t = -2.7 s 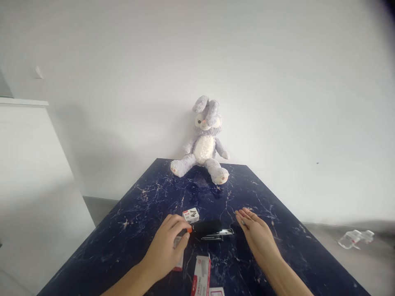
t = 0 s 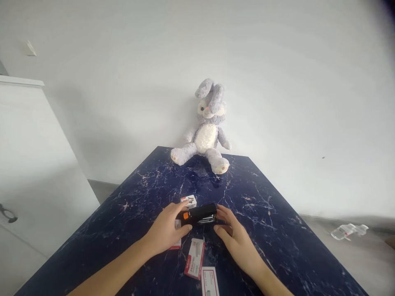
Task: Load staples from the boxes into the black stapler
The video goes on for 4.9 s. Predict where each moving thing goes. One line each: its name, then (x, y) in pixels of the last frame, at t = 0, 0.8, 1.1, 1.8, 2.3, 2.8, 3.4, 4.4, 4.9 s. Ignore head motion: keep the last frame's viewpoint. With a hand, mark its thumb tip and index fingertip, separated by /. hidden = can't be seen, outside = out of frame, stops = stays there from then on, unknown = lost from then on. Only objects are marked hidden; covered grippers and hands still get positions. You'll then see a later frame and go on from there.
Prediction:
red and white staple box: (176, 242) hidden hidden hidden hidden hidden hidden (175, 234) (177, 233)
red and white staple box: (195, 258) (196, 232) (198, 235) (196, 233) (198, 237) (198, 238) (197, 239) (191, 260) (191, 260)
white staple box with red border: (210, 281) (210, 281) (210, 281) (210, 281) (210, 281) (210, 281) (210, 281) (201, 266) (197, 259)
left hand: (187, 224)/(190, 203) (192, 233)/(193, 212) (194, 236)/(195, 232) (192, 236)/(199, 213) (193, 242)/(202, 227) (193, 243)/(202, 228) (194, 235)/(199, 235) (175, 237)/(168, 235) (176, 251)/(171, 232)
right hand: (219, 225)/(217, 210) (199, 228)/(199, 230) (203, 223)/(202, 232) (202, 230)/(200, 219) (203, 233)/(200, 233) (204, 228)/(200, 232) (201, 233)/(197, 237) unknown

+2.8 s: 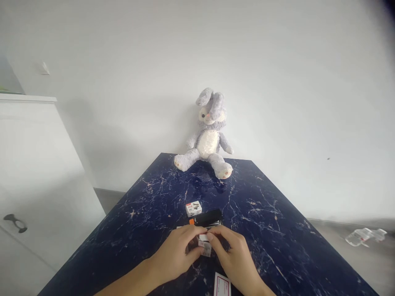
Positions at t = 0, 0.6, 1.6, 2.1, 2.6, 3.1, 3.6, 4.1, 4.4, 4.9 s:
red and white staple box: hidden hidden (181, 241) (181, 240) (182, 241) (195, 248) (196, 253) (194, 253) stops
red and white staple box: (205, 244) (205, 246) (199, 268) (199, 268) (195, 258) (194, 261) (194, 265) (193, 269) stops
white staple box with red border: (222, 285) (222, 285) (209, 272) (203, 267) (201, 256) (202, 254) (198, 269) (195, 268) stops
left hand: (201, 250)/(208, 234) (201, 241)/(207, 241) (182, 243)/(176, 242) (184, 258)/(178, 239) (183, 259)/(181, 241) (192, 271)/(197, 251) (189, 274)/(205, 253) (183, 280)/(206, 248) (183, 278)/(206, 256) (183, 280)/(206, 257)

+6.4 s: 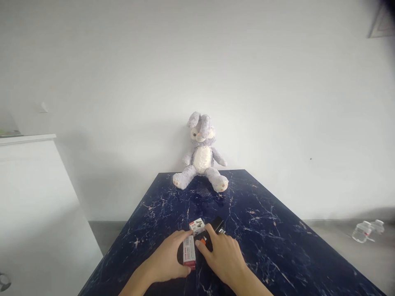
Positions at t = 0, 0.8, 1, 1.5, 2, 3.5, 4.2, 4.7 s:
black stapler with orange button: (211, 231) (208, 253) (208, 251) (207, 251) (207, 251) (286, 210) stops
small white box with black picture: (197, 225) (197, 225) (192, 227) (196, 229) (195, 232) (265, 201) stops
red and white staple box: (189, 249) (197, 257) (197, 256) (197, 256) (197, 256) (277, 210) stops
red and white staple box: (190, 267) (198, 277) (198, 277) (198, 277) (197, 276) (281, 223) stops
white staple box with red border: (190, 264) (198, 274) (198, 274) (198, 274) (197, 273) (282, 220) stops
left hand: (187, 271)/(193, 230) (200, 284)/(201, 231) (188, 234)/(192, 223) (191, 237)/(199, 234) (198, 291)/(194, 227) (244, 207)/(244, 200) (202, 212)/(201, 221) (200, 210)/(202, 211)
right hand: (204, 239)/(206, 232) (210, 243)/(207, 222) (213, 234)/(209, 222) (212, 234)/(206, 227) (212, 235)/(206, 227) (306, 207)/(309, 198) (216, 212)/(219, 219) (217, 210)/(215, 206)

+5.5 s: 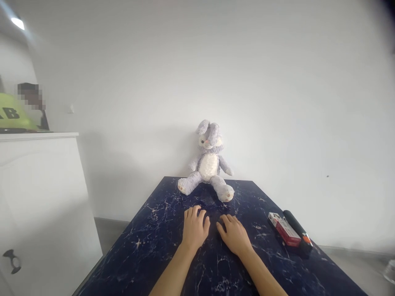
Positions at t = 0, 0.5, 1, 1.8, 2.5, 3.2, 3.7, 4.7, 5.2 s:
black stapler with orange button: (297, 231) (297, 231) (297, 231) (297, 231) (294, 225) (257, 223) (180, 220) (175, 228) (171, 233)
small white box with black picture: (273, 218) (273, 218) (273, 218) (273, 218) (273, 218) (240, 217) (171, 215) (168, 213) (168, 213)
red and white staple box: (287, 229) (287, 229) (287, 229) (287, 229) (286, 229) (248, 228) (169, 225) (180, 221) (169, 222)
red and white staple box: (292, 244) (292, 244) (292, 244) (292, 244) (290, 244) (251, 243) hidden hidden (163, 240)
white staple box with red border: (293, 241) (293, 241) (293, 241) (293, 241) (290, 240) (251, 240) hidden hidden (164, 232)
left hand: (206, 218)/(207, 214) (207, 222)/(205, 230) (208, 224)/(205, 233) (209, 224)/(205, 233) (206, 217)/(202, 231) (209, 223)/(206, 236) (166, 227)/(169, 229) (175, 225)/(177, 218) (163, 218)/(164, 216)
right hand: (220, 221)/(220, 220) (220, 224)/(225, 235) (220, 224)/(223, 235) (220, 223)/(224, 234) (294, 225)/(303, 222) (257, 227)/(257, 222) (178, 226)/(180, 220) (183, 219)/(184, 214) (184, 218)/(182, 218)

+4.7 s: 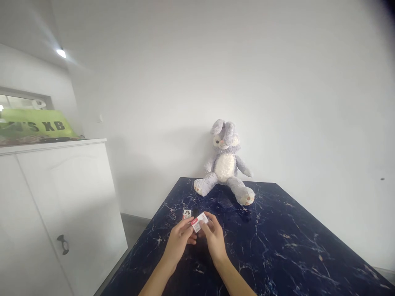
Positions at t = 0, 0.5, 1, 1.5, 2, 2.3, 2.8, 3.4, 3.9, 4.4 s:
red and white staple box: (199, 222) (188, 222) (185, 220) (182, 223) (181, 220) (181, 221) (185, 221) (190, 221) (191, 224) (172, 227)
left hand: (194, 225)/(196, 219) (182, 218)/(182, 216) (178, 216)/(178, 214) (178, 218)/(177, 216) (176, 220)/(176, 217) (176, 219)/(175, 216) (179, 222)/(180, 219) (183, 219)/(184, 216) (189, 221)/(192, 215) (167, 222)/(169, 221)
right hand: (202, 220)/(202, 215) (203, 219)/(201, 219) (194, 227)/(192, 221) (194, 228)/(194, 225) (194, 227)/(195, 225) (194, 227)/(193, 224) (204, 219)/(203, 221) (205, 218)/(204, 220) (199, 221)/(197, 225) (201, 221)/(201, 224)

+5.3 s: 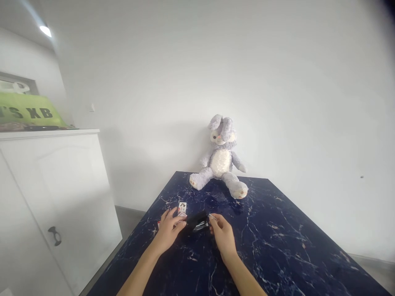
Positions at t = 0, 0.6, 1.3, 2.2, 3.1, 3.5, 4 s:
red and white staple box: (159, 223) (159, 223) (159, 223) (177, 212) (189, 227) (188, 220) (181, 209)
left hand: (184, 221)/(187, 218) (189, 225)/(191, 219) (187, 226)/(188, 216) (177, 217)/(177, 205) (187, 224)/(188, 218) (185, 219)/(187, 214) (176, 211)/(176, 206)
right hand: (211, 217)/(209, 217) (217, 218)/(215, 215) (219, 216)/(221, 218) (219, 216)/(220, 218) (205, 226)/(196, 223) (203, 228)/(195, 217) (216, 222)/(210, 220)

